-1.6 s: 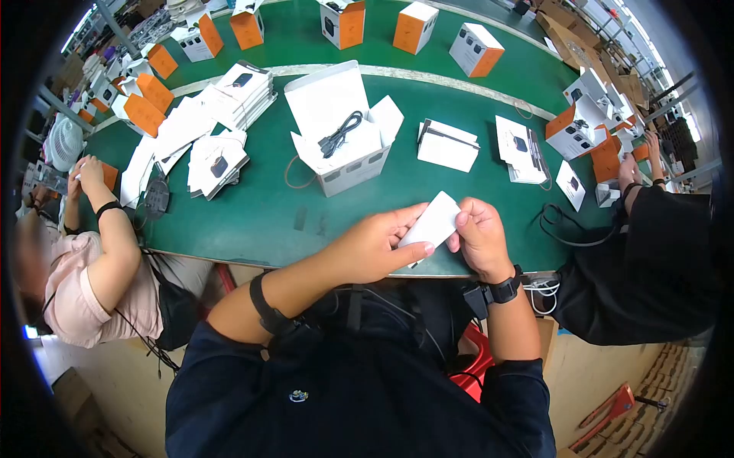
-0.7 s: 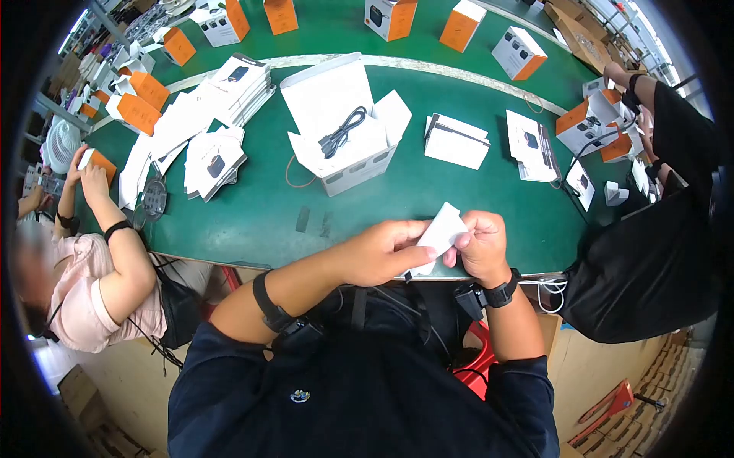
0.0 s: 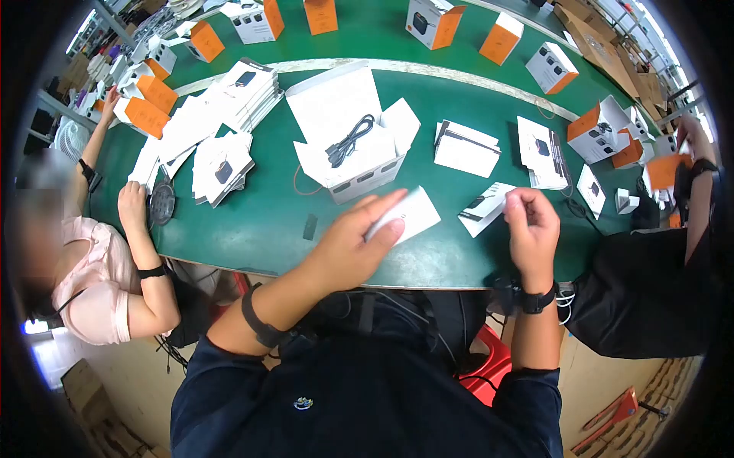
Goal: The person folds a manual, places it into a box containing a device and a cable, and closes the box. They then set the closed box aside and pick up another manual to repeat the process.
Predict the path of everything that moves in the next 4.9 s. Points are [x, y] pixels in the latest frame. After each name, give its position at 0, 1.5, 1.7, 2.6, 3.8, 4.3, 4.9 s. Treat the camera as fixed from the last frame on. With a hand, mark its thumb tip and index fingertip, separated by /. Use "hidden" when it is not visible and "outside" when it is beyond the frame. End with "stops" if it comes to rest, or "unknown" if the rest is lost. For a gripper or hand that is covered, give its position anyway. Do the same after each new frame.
white and orange product box: [356, 149] [355, 148] [360, 152] [360, 155] [354, 156] [351, 158] [317, 153]
folded white paper manual: [407, 216] [358, 111] [359, 119] [340, 134] [345, 142] [334, 135] hidden
left hand: [394, 225]/[401, 191] [349, 189]/[333, 140] [348, 190]/[336, 143] [349, 197]/[343, 158] [347, 201]/[338, 160] [347, 198]/[338, 156] [259, 185]/[244, 146]
right hand: [506, 198]/[504, 196] [373, 114]/[367, 98] [372, 121]/[363, 108] [363, 141]/[351, 127] [361, 150]/[355, 137] [348, 143]/[343, 130] [441, 149]/[436, 122]

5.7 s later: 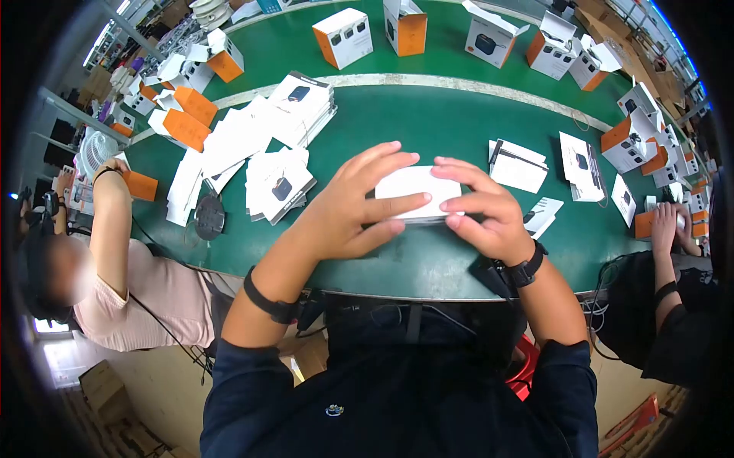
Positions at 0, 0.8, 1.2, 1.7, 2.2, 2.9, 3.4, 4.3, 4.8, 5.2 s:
white and orange product box: [417, 195] [339, 20] [457, 17] stops
white and orange product box: [405, 27] [405, 27] [405, 27] [462, 30] [461, 62] [428, 200] [428, 200] [446, 187] stops
folded white paper manual: [542, 216] [542, 216] [542, 216] [541, 209] [561, 227] [530, 245] [497, 262] [468, 162] [452, 167] [438, 166]
left hand: [400, 223]/[427, 198] [329, 13]/outside [461, 3]/outside [503, 36]/[494, 29] [491, 30]/[492, 30] [328, 210]/[325, 176] [462, 287]/[466, 256] [425, 215]/[424, 178] [419, 215]/[426, 180] [419, 216]/[424, 186]
right hand: [447, 221]/[442, 210] [525, 182]/[526, 170] [528, 178]/[528, 165] [541, 226]/[541, 213] [568, 241]/[581, 214] [548, 256]/[547, 230] [507, 280]/[502, 253] [485, 177]/[476, 162] [474, 182]/[470, 173] [470, 181]/[466, 176]

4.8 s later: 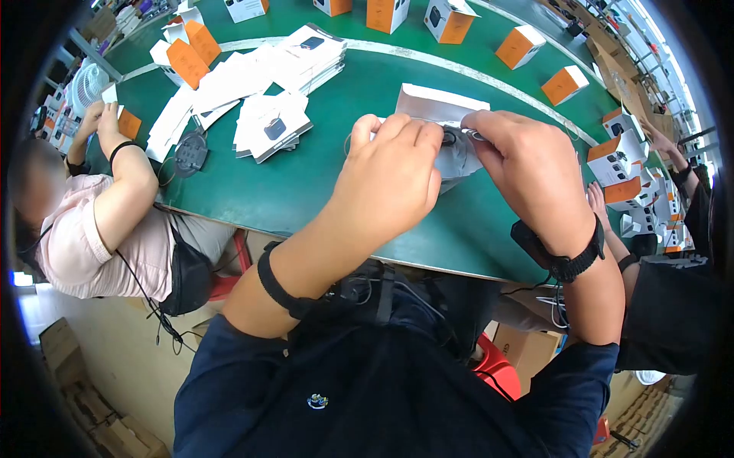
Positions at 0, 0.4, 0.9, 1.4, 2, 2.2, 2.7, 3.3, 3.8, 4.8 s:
white and orange product box: [450, 149] [448, 153] [437, 143] [431, 136] [434, 141] [433, 147] [438, 152] [462, 17] [526, 32] [526, 32]
white and orange product box: [387, 14] [387, 14] [387, 14] [387, 14] [387, 14] [387, 14] [387, 14] [387, 14] [588, 73] [430, 109]
folded white paper manual: [459, 129] [447, 127] [430, 129] [426, 128] hidden hidden hidden hidden hidden hidden
left hand: [420, 169]/[433, 136] [420, 168]/[429, 142] [427, 174]/[427, 149] [419, 175]/[429, 144] [382, 126]/[379, 94] [417, 145]/[436, 115] [421, 184]/[449, 157] [441, 20]/outside [563, 68]/[557, 60] [387, 116]/[389, 90]
right hand: [482, 142]/[479, 133] [479, 140]/[475, 134] [457, 148]/[454, 139] [455, 150]/[441, 131] [478, 164]/[477, 134] [458, 147]/[461, 118] [450, 192]/[450, 178] [510, 167]/[511, 152] [503, 171]/[502, 162] [496, 173]/[497, 164]

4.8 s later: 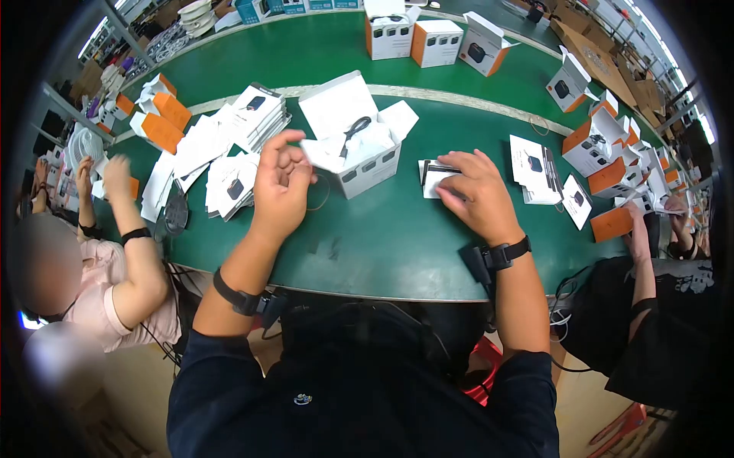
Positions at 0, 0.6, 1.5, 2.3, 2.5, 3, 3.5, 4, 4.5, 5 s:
folded white paper manual: [439, 179] [433, 181] [406, 205] [404, 217] [441, 181] [382, 109] [380, 117] [357, 135] [349, 131] [345, 134]
stack of folded white manuals: [434, 183] [471, 186] stops
left hand: [313, 165]/[308, 141] [411, 198]/[409, 171] [380, 221]/[378, 214] [383, 235]/[393, 216] [380, 204]/[375, 166] [365, 177]/[355, 134] [359, 192]/[356, 148] [357, 189]/[345, 157] [356, 189]/[344, 148] [352, 194]/[345, 153]
right hand: [443, 194]/[443, 184] [438, 193]/[437, 176] [409, 227]/[420, 171] [416, 224]/[429, 185] [454, 194]/[461, 167] [397, 110]/[398, 98] [394, 118]/[390, 103] [379, 139]/[373, 124] [365, 134]/[369, 131] [374, 144]/[360, 130]

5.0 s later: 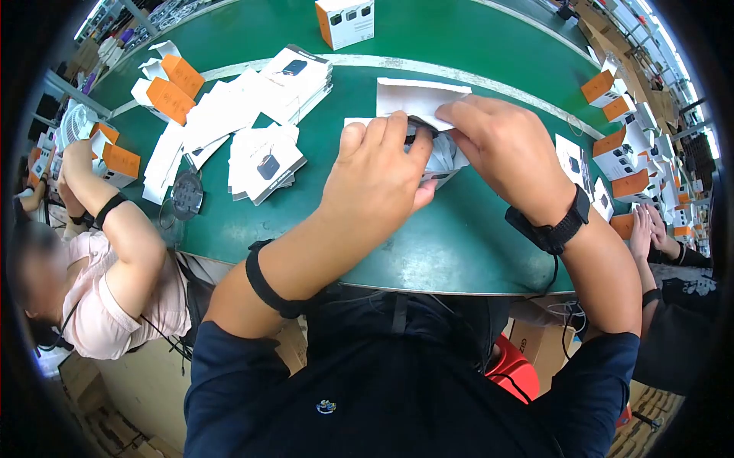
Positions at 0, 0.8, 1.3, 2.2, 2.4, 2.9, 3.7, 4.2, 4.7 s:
white and orange product box: [434, 149] [425, 150] [428, 146] [416, 159] [416, 161] [409, 158] [529, 49] stops
left hand: [422, 185]/[422, 139] [423, 186]/[426, 140] [426, 187]/[428, 137] [413, 164]/[428, 139] [410, 176]/[427, 151] [401, 186]/[426, 156] [488, 56]/[491, 45] [506, 192]/[517, 165] [502, 193]/[515, 169]
right hand: [460, 136]/[448, 118] [457, 132]/[453, 128] [458, 146]/[436, 126] [457, 153]/[457, 123] [454, 189]/[448, 144] [460, 195]/[454, 171] [529, 186]/[528, 162] [520, 195]/[523, 160] [516, 197]/[524, 160]

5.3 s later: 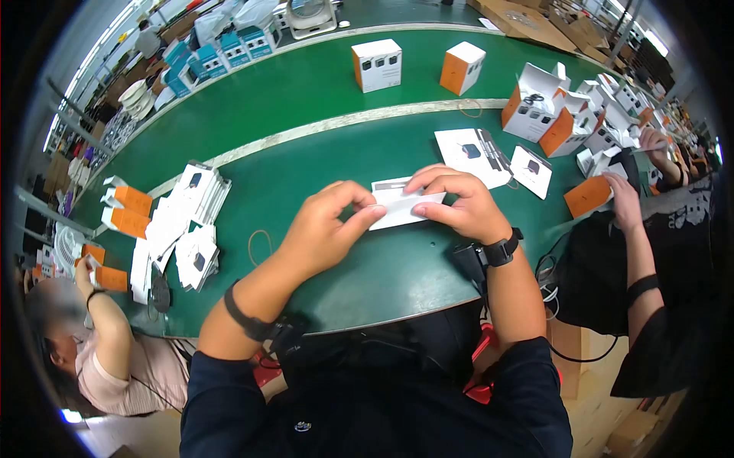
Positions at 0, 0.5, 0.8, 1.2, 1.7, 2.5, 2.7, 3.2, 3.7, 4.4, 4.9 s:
white and orange product box: [531, 105] [531, 105] [533, 109] [485, 87] [285, 206] [255, 212] [287, 198] [286, 201] [280, 200] stops
folded white paper manual: [405, 210] [531, 128] [565, 147] [537, 145] [408, 189] [342, 209] [301, 162] [273, 188] [266, 192] [270, 198] hidden
left hand: [378, 212]/[368, 211] [470, 90]/[470, 97] [519, 88]/[503, 89] [454, 70]/[454, 74] [238, 213]/[249, 227] [265, 225]/[257, 202] [287, 213]/[279, 198] [286, 226]/[279, 210] [286, 227]/[280, 206] [280, 231]/[277, 208] [278, 237]/[275, 207]
right hand: [417, 213]/[421, 203] [561, 142]/[535, 118] [568, 149]/[556, 125] [558, 144]/[538, 128] [432, 186]/[429, 153] [348, 217]/[358, 163] [309, 168]/[312, 139] [291, 174]/[284, 169] [289, 200]/[283, 194] [290, 194]/[294, 193] [300, 206]/[299, 197]

